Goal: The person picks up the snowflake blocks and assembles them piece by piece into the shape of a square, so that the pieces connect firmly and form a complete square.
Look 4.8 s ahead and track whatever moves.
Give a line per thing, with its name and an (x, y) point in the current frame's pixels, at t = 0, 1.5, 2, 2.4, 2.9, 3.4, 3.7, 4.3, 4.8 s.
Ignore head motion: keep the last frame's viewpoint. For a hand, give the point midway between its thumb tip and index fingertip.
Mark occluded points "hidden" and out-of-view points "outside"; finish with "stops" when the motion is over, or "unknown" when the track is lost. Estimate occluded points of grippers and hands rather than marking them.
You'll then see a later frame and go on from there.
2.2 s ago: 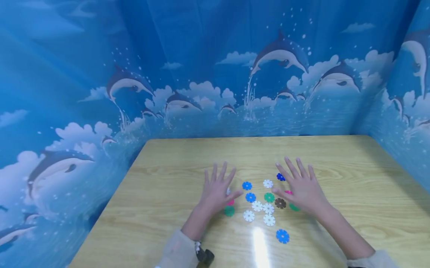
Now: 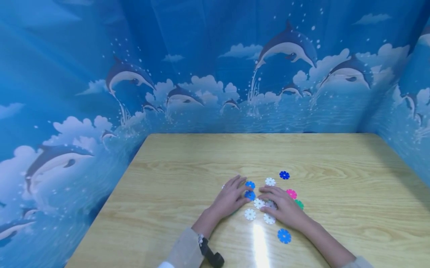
blue snowflake block: (250, 196) (251, 185) (251, 185) (252, 185) (254, 188) (253, 189) (249, 184) (246, 182) (245, 182)
white snowflake block: (259, 203) (265, 183) (263, 183) (261, 185) (262, 187) (260, 186) (258, 183) (255, 181) (255, 181)
left hand: (251, 195) (252, 181) (253, 181) (254, 181) (257, 182) (257, 183) (252, 180) (248, 177) (248, 177)
right hand: (259, 203) (263, 181) (260, 183) (260, 184) (263, 188) (260, 188) (271, 176) (270, 180) (271, 181)

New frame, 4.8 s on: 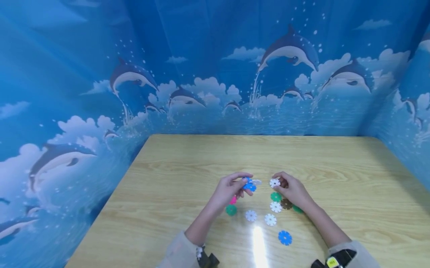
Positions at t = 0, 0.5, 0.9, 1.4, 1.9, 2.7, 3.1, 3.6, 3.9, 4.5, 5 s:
white snowflake block: (275, 183) (271, 176) (268, 178) (267, 181) (265, 183) (263, 186) (261, 183) stops
right hand: (272, 183) (270, 174) (266, 176) (264, 179) (263, 180) (261, 184) (266, 175) (288, 170) (287, 173) (288, 176) (283, 172)

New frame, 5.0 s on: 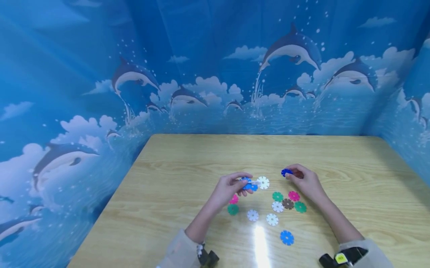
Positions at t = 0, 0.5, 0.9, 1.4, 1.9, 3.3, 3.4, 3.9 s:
dark blue snowflake block: (287, 172) (275, 175) (273, 176) (273, 177) (272, 180) (269, 178) stops
right hand: (285, 172) (274, 176) (271, 179) (270, 180) (270, 181) (269, 177) (272, 173) (279, 190)

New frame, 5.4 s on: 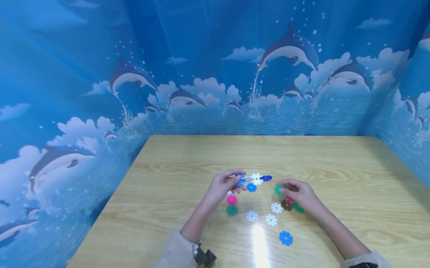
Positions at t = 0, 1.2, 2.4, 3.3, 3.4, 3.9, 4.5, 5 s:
blue snowflake block: (240, 180) (240, 180) (240, 179) (243, 206) (242, 212) (243, 221) (242, 214) (243, 210)
white snowflake block: (248, 179) (248, 179) (248, 178) (251, 201) (249, 205) (249, 212) (244, 204) (245, 201)
white snowflake block: (257, 179) (257, 179) (256, 178) (258, 196) (256, 200) (255, 206) (249, 197) (248, 194)
dark blue snowflake block: (266, 178) (267, 179) (266, 177) (264, 190) (262, 194) (257, 191) (251, 187) (250, 186)
green snowflake block: (280, 190) (277, 179) (275, 176) (271, 184) (268, 187) (263, 190) (252, 178) (250, 176)
left hand: (242, 175) (243, 176) (243, 175) (256, 184) (259, 187) (261, 190) (251, 179) (249, 176)
right hand: (278, 189) (274, 175) (273, 173) (270, 179) (267, 182) (267, 183) (288, 184) (289, 192)

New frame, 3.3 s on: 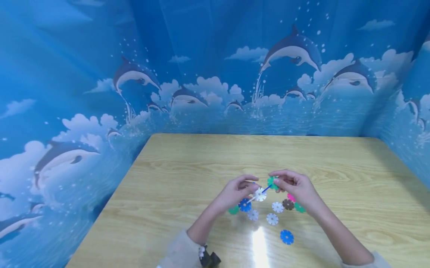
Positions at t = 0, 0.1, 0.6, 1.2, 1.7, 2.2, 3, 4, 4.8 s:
blue snowflake block: (245, 205) (244, 210) (245, 220) (244, 212) (245, 209) (247, 210) stops
white snowflake block: (253, 199) (251, 204) (251, 211) (246, 203) stops
white snowflake block: (260, 194) (258, 199) (257, 205) (251, 195) stops
dark blue snowflake block: (266, 189) (264, 192) (259, 189) (253, 186) stops
green snowflake block: (273, 183) (270, 186) (266, 188) (254, 177) stops
pink snowflake block: (292, 197) (292, 197) (292, 197) (292, 197) (292, 197) (292, 196) (295, 194) (292, 185) (269, 172)
left hand: (258, 183) (261, 185) (263, 188) (254, 178) (252, 175) stops
right hand: (272, 178) (269, 181) (269, 182) (290, 184) (291, 192) (291, 194) (293, 194) (290, 189) (266, 174)

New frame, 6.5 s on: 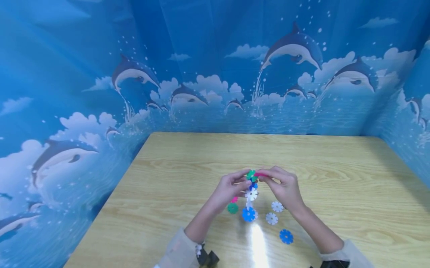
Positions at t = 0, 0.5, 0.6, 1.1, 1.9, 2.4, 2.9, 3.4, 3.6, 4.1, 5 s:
brown snowflake block: (287, 204) (287, 204) (287, 204) (287, 204) (288, 203) (292, 190) (282, 177) (271, 172) (269, 173) (268, 174) (265, 176)
right hand: (258, 176) (260, 173) (263, 170) (284, 187) (286, 204) (289, 190) (279, 173) (268, 167) (267, 168) (265, 170) (262, 172)

